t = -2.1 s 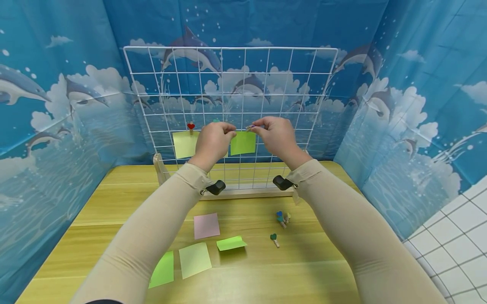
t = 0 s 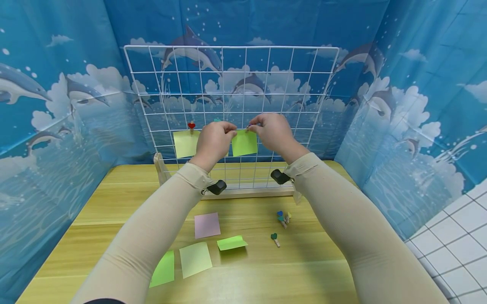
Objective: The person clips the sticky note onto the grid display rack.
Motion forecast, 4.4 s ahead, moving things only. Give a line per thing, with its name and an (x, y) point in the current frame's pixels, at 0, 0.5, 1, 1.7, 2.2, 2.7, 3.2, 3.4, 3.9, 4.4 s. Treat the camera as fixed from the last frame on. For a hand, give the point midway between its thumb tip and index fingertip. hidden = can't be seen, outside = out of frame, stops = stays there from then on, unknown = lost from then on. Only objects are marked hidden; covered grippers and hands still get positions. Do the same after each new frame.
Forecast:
left hand: (245, 130) (245, 130) (245, 130) (245, 130) (245, 130) (245, 127) (242, 125) (242, 126) (238, 136) (230, 149)
right hand: (256, 126) (255, 125) (256, 124) (255, 123) (255, 123) (255, 123) (256, 122) (256, 123) (260, 126) (272, 141)

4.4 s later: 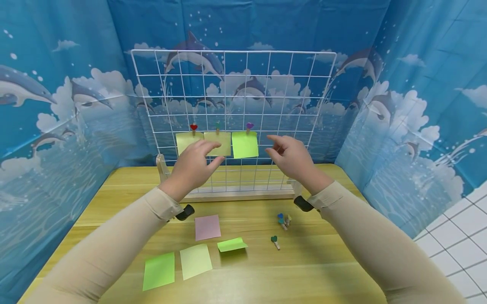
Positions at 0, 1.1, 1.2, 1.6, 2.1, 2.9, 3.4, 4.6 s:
left hand: (230, 151) (221, 170) (221, 172) (219, 178) (217, 185) (216, 195) (215, 201) (214, 212)
right hand: (273, 143) (288, 168) (289, 169) (290, 176) (289, 183) (288, 193) (288, 197) (289, 209)

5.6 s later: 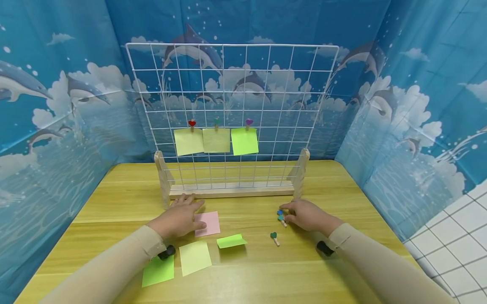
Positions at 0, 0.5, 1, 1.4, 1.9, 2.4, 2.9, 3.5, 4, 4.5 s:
left hand: (212, 212) (210, 218) (207, 226) (206, 225) (207, 223) (208, 221) (209, 223) (209, 223) (209, 215) (211, 204)
right hand: (289, 213) (294, 217) stops

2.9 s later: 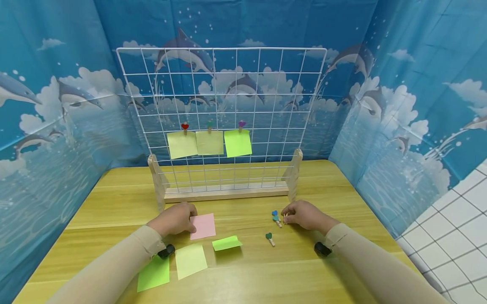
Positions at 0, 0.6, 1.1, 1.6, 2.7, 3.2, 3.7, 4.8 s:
pink sticky note: (202, 226) (202, 227) (203, 225) (203, 217) (216, 196) (227, 182) (238, 172) (253, 156)
yellow heart clip: (285, 219) (285, 219) (284, 219) (286, 219) (287, 205) (286, 194) (286, 187) (287, 175)
left hand: (204, 225) (204, 225) (204, 217) (206, 206) (217, 187) (228, 174) (239, 165) (255, 148)
right hand: (290, 217) (290, 218) (290, 218) (292, 219) (292, 207) (293, 193) (293, 186) (296, 174)

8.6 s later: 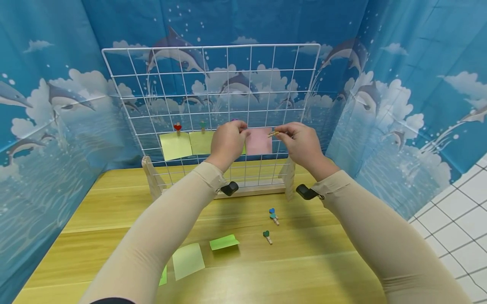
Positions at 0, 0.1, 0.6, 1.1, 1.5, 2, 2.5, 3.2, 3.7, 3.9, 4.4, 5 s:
yellow heart clip: (272, 133) (272, 133) (271, 129) (268, 127) (265, 126) stops
right hand: (283, 133) (282, 132) (281, 128) (278, 124) (275, 123) (273, 123) stops

